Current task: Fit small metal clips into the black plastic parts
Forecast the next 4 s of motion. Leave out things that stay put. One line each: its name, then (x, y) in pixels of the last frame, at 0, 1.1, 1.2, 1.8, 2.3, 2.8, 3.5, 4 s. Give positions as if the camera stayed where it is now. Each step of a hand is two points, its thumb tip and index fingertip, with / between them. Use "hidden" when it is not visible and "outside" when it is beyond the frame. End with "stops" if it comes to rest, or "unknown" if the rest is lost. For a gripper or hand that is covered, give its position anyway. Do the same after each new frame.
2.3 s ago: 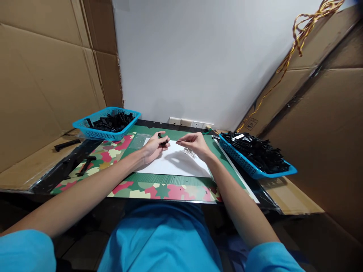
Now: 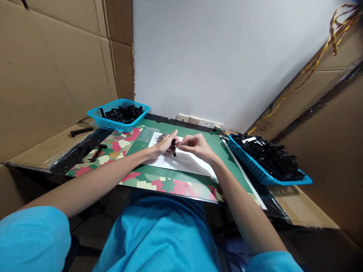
black plastic part: (174, 147) (173, 148) (173, 148) (173, 145) (176, 143) (182, 143) (178, 147) (179, 146)
left hand: (180, 129)/(175, 144) (179, 131)/(176, 143) (180, 131)/(176, 144) (177, 126)/(175, 138) (175, 124)/(174, 135) (182, 137)/(182, 142) (183, 150)/(186, 147) (182, 150)/(184, 150)
right hand: (178, 148)/(178, 146) (175, 156)/(174, 156) (176, 155)/(174, 156) (178, 153)/(179, 147) (181, 148)/(180, 145) (187, 146)/(184, 144) (194, 137)/(192, 139) (186, 136)/(188, 140)

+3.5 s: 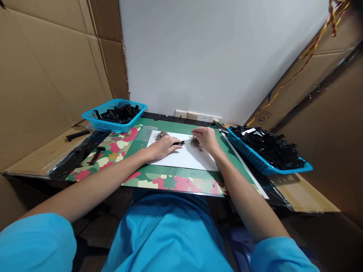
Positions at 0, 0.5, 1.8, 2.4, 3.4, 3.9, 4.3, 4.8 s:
black plastic part: (178, 144) (178, 143) (164, 119) (166, 123) (176, 135) (176, 128) (177, 125) (176, 129)
left hand: (182, 147)/(185, 143) (182, 146)/(184, 146) (163, 123)/(164, 119) (169, 125)/(171, 123) (180, 134)/(177, 137) (177, 133)/(178, 135) (176, 134)/(179, 134) (179, 131)/(179, 135)
right hand: (193, 132)/(191, 135) (184, 132)/(187, 136) (179, 137)/(179, 138) (177, 142)/(177, 144) (178, 135)/(180, 137) (179, 129)/(182, 137) (179, 132)/(182, 135) (178, 132)/(181, 136)

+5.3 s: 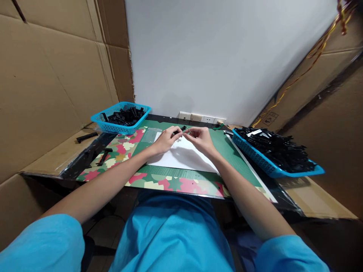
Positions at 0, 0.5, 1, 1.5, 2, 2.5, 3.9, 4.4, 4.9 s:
black plastic part: (180, 131) (180, 127) (182, 127) (184, 130) (183, 130) (180, 135) (182, 136) (185, 141) (185, 144)
left hand: (183, 133)/(183, 136) (181, 133)/(182, 116) (181, 130)/(189, 127) (182, 132)/(188, 126) (182, 130)/(186, 126) (181, 129)/(185, 128) (181, 136)/(185, 134) (181, 142)/(184, 140) (180, 147)/(183, 147)
right hand: (183, 133)/(184, 136) (186, 133)/(187, 138) (185, 137)/(183, 141) (182, 137)/(181, 140) (183, 137)/(180, 136) (184, 136)/(181, 135) (186, 136)/(185, 139) (191, 131)/(185, 132) (184, 132)/(185, 137)

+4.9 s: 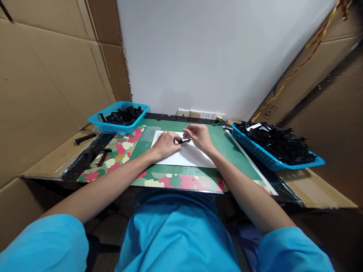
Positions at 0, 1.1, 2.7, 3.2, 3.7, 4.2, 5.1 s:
black plastic part: (184, 141) (182, 141) (184, 142) (184, 142) (185, 134) (197, 135) hidden
left hand: (179, 145)/(182, 144) (179, 144)/(180, 145) (181, 143)/(183, 140) (181, 143)/(183, 141) (182, 139)/(183, 135) (191, 136)/(192, 133) (185, 139)/(190, 139)

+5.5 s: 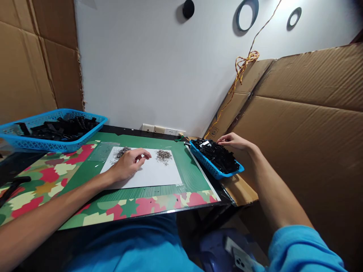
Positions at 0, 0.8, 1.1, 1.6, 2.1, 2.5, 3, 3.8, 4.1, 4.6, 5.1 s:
black plastic part: hidden hidden hidden hidden hidden (54, 109) (140, 147) (143, 156) (144, 157) (144, 157) (140, 157)
left hand: (146, 158)/(152, 158) (82, 118)/(89, 115) (65, 125)/(64, 123) unknown
right hand: (219, 144)/(219, 145) (171, 125)/(165, 128) (156, 148)/(155, 152) (160, 149)/(158, 152) (160, 162)/(161, 161) (159, 162)/(160, 163) (159, 161)/(161, 162) (150, 154)/(151, 157) (148, 154)/(149, 156) (149, 150)/(150, 152) (149, 153)/(151, 155)

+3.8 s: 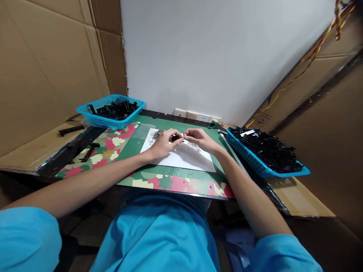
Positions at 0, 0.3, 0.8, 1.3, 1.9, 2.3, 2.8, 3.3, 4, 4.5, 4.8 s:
left hand: (184, 139)/(184, 140) (183, 136)/(182, 140) (182, 135)/(181, 138) (181, 138)/(181, 140) (184, 144)/(183, 144) (183, 149)/(182, 147) stops

